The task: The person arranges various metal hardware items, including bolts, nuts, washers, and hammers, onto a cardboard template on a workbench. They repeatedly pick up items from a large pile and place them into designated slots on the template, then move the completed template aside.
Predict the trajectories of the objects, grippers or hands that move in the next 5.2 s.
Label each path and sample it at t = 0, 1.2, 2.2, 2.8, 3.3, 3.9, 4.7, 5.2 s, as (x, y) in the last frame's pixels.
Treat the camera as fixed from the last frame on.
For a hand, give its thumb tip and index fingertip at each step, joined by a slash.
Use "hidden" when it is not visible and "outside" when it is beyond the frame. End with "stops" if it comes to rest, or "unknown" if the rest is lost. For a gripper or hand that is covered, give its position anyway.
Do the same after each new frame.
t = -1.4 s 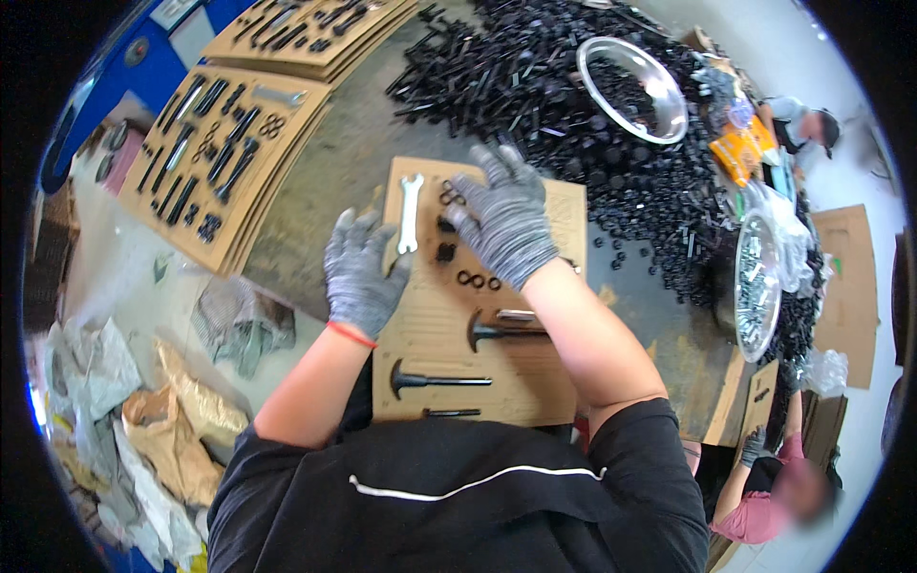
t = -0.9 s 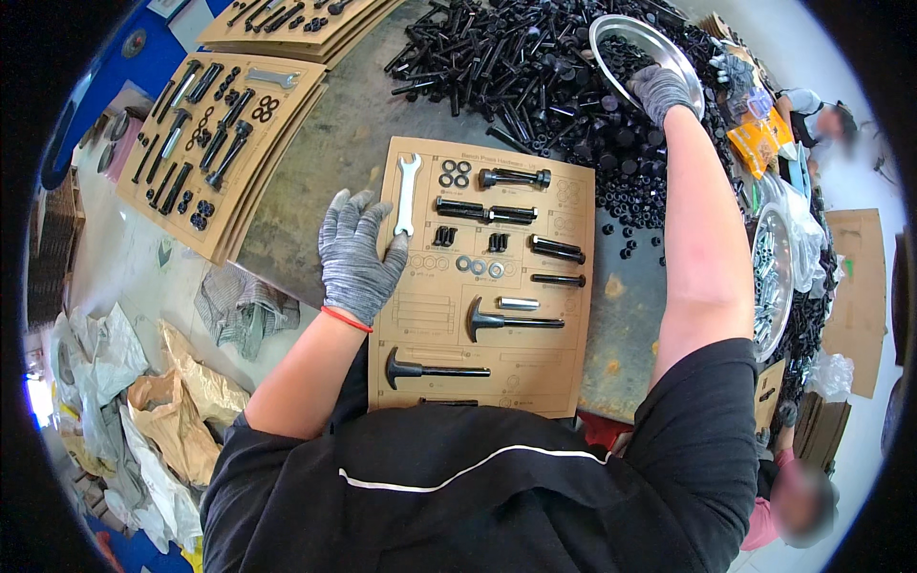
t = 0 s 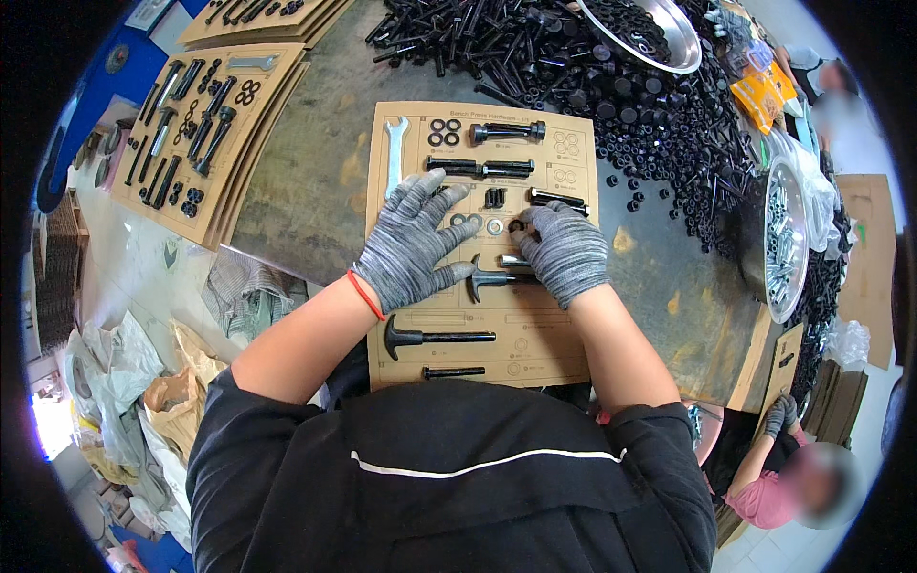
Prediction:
black washer: (516, 226) (495, 223) (507, 223) stops
pair of black bolts: hidden hidden hidden (668, 213) (660, 284) (656, 286) (656, 281) (502, 283)
pair of black bolts: hidden hidden hidden hidden hidden hidden (335, 126) (417, 268)
left hand: (467, 271)/(471, 226) (467, 263)/(457, 223) (457, 37)/(451, 32) (482, 63)/(490, 53) (443, 63)/(450, 52) (484, 71)/(470, 64) (359, 147)/(352, 140) (405, 285)/(401, 256)
right hand: (519, 231)/(525, 224) (495, 233)/(503, 218) (531, 92)/(525, 78) (647, 227)/(656, 219) (654, 299)/(659, 298) (649, 301)/(657, 298) (653, 299)/(661, 297) (523, 296)/(525, 284)

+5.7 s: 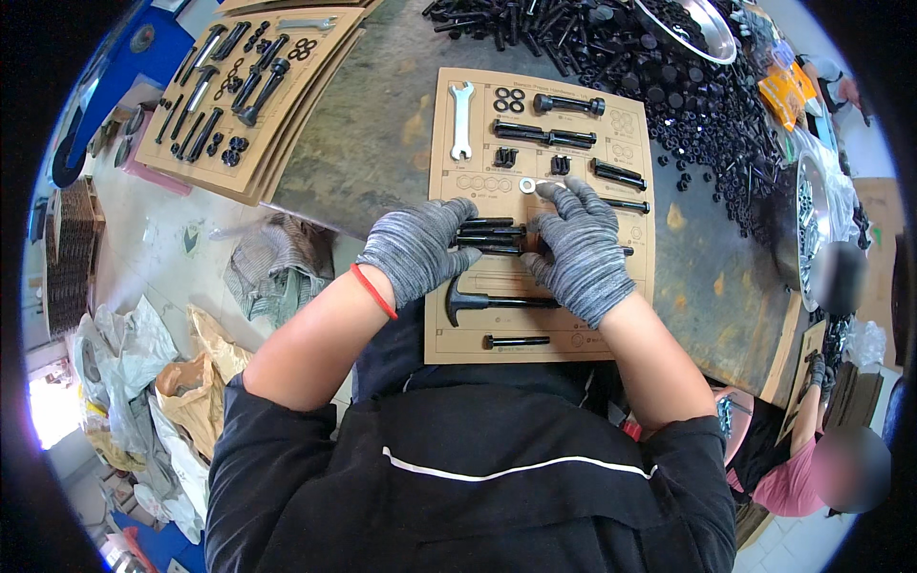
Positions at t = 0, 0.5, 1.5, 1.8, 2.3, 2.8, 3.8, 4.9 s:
cardboard hardware template: (540, 212) (518, 207) (504, 211) (508, 212) (527, 212) (530, 214) (524, 209) (531, 217)
pair of black bolts: (502, 239) (472, 238) stops
silver metal sleeve: hidden hidden hidden hidden hidden hidden (509, 278) (483, 279)
long black bolt: hidden hidden hidden hidden hidden (695, 279) hidden (584, 286)
left hand: (467, 252)/(459, 221) (437, 261)/(432, 191) (388, 188)/(377, 170) (386, 189)/(377, 174) (411, 185)/(401, 170) (420, 181)/(411, 168) (424, 187)/(417, 175) (423, 187)/(415, 175)
right hand: (531, 255)/(533, 223) (588, 231)/(606, 193) (787, 238)/(787, 236) (753, 199)/(757, 201) (771, 229)/(775, 229) (690, 294)/(698, 289) (534, 280)/(523, 260) (613, 291)/(613, 279)

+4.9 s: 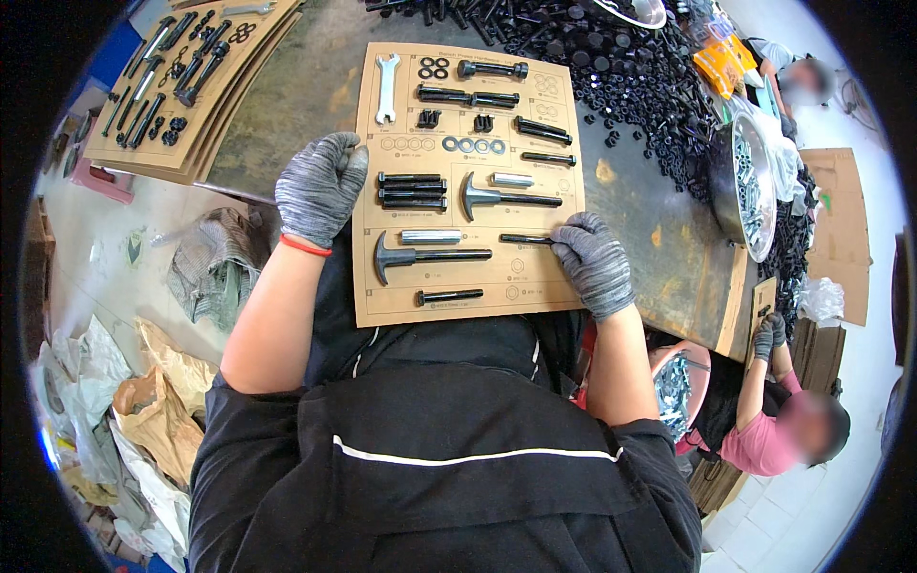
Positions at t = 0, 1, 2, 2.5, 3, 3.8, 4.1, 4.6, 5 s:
bunch of black nuts: hidden hidden (617, 169) (615, 169) (615, 179) (532, 86) stops
bunch of black nuts: hidden hidden hidden hidden hidden hidden (636, 167) (625, 163) (615, 169)
left hand: (363, 152)/(354, 142) (331, 133)/(311, 109) (497, 84)/(492, 60) (602, 177)/(599, 156) (601, 165)/(590, 148) (523, 99)/(525, 69) (584, 131)/(589, 99) (616, 165)/(596, 157) (610, 156)/(602, 142)
right hand: (557, 246)/(556, 234) (565, 226)/(575, 203) (636, 205)/(655, 183) (618, 197)/(620, 192) (615, 197)/(623, 180) (538, 105)/(538, 85) (638, 148)/(642, 135) (643, 171)/(645, 171) (620, 179)/(622, 164)

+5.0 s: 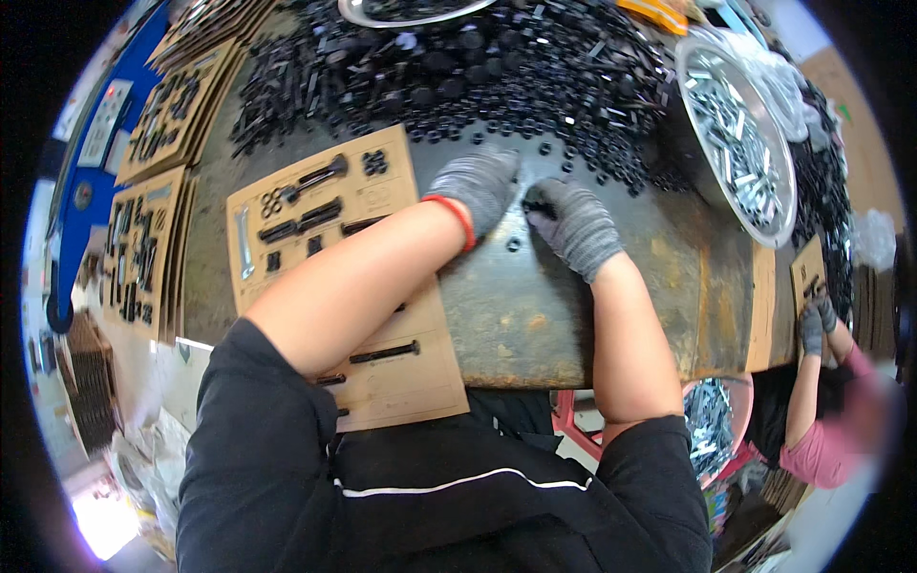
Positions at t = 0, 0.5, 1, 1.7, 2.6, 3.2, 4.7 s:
bunch of black nuts: (530, 203) (259, 263) (273, 285) (264, 286) stops
pair of black nuts: hidden hidden hidden (524, 165) (355, 197) stops
left hand: (515, 191)/(505, 176) (265, 271)/(259, 254) (273, 295)/(269, 278) (236, 295)/(227, 279) (233, 296)/(227, 285) (230, 295)/(224, 285) (233, 283)/(228, 275)
right hand: (537, 215)/(536, 195) (463, 214)/(464, 197) (294, 281)/(294, 273) (539, 179)/(549, 163) (484, 153)/(500, 128) (470, 140)/(478, 122) (463, 324)/(465, 303)

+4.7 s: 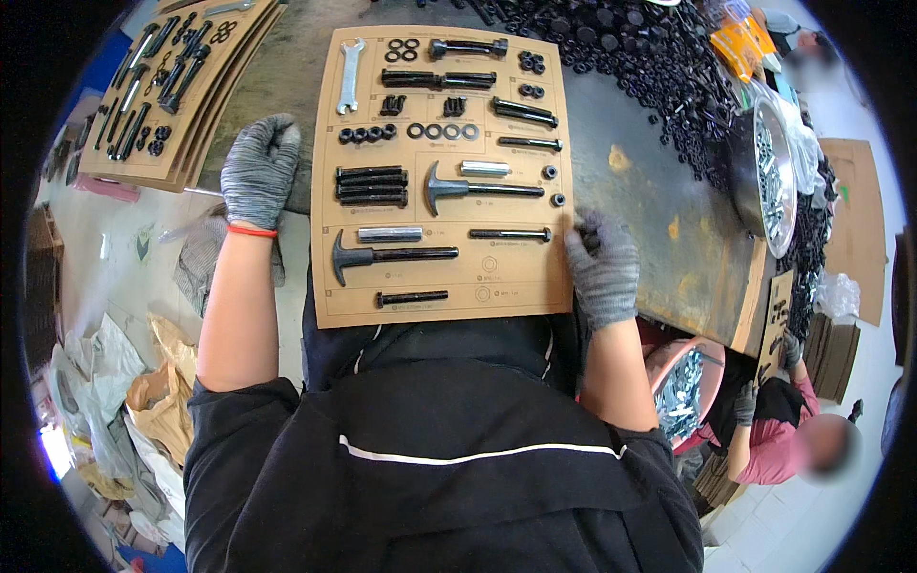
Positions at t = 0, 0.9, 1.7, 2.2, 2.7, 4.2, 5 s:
cardboard hardware template: (444, 172) (444, 172) (445, 159) (437, 144) (255, 59) (159, 74) (159, 74)
cardboard hardware template: (777, 318) (777, 318) (777, 318) (777, 318) (777, 318) (777, 318) (706, 304)
black nut: hidden (500, 284) (479, 307) (479, 307) (479, 307) hidden hidden
left hand: (293, 131)/(287, 121) (293, 128)/(286, 118) (311, 141)/(315, 124) (247, 138)/(285, 116) (100, 180)/(128, 134) (186, 146)/(180, 100) (646, 315)/(662, 273)
right hand: (569, 233)/(576, 214) (497, 283)/(498, 266) (555, 182)/(569, 164) (600, 146)/(605, 130) outside (652, 157)/(661, 144) (675, 388)/(683, 366)

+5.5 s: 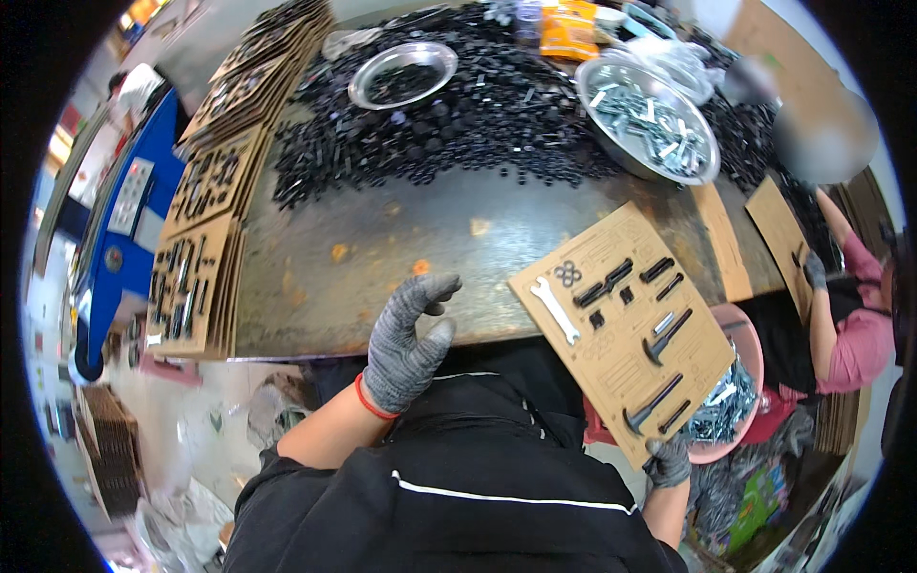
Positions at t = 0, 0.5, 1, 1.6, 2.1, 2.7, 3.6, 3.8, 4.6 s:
cardboard hardware template: (626, 327) (473, 309) (395, 303) (381, 303) stops
black knob-head bolt: hidden hidden hidden hidden (395, 161) (345, 223) (354, 224) (354, 224) (343, 221)
black knob-head bolt: hidden hidden hidden hidden hidden (424, 176) (389, 186) (388, 186) (375, 214)
left hand: (446, 327)/(448, 281) (414, 423)/(423, 422) (320, 377)/(332, 381) (358, 219)/(348, 200) (401, 163)/(383, 164) (336, 238)/(335, 223) (347, 223)/(345, 212) (347, 198)/(345, 184) (338, 239)/(333, 219)
right hand: (649, 437)/(649, 398) (536, 420)/(528, 389) (429, 436)/(426, 433) (425, 161)/(426, 151) (423, 158)/(424, 154) (412, 184)/(423, 172) (400, 188)/(402, 187) (401, 188)/(402, 185) (391, 215)/(386, 203)

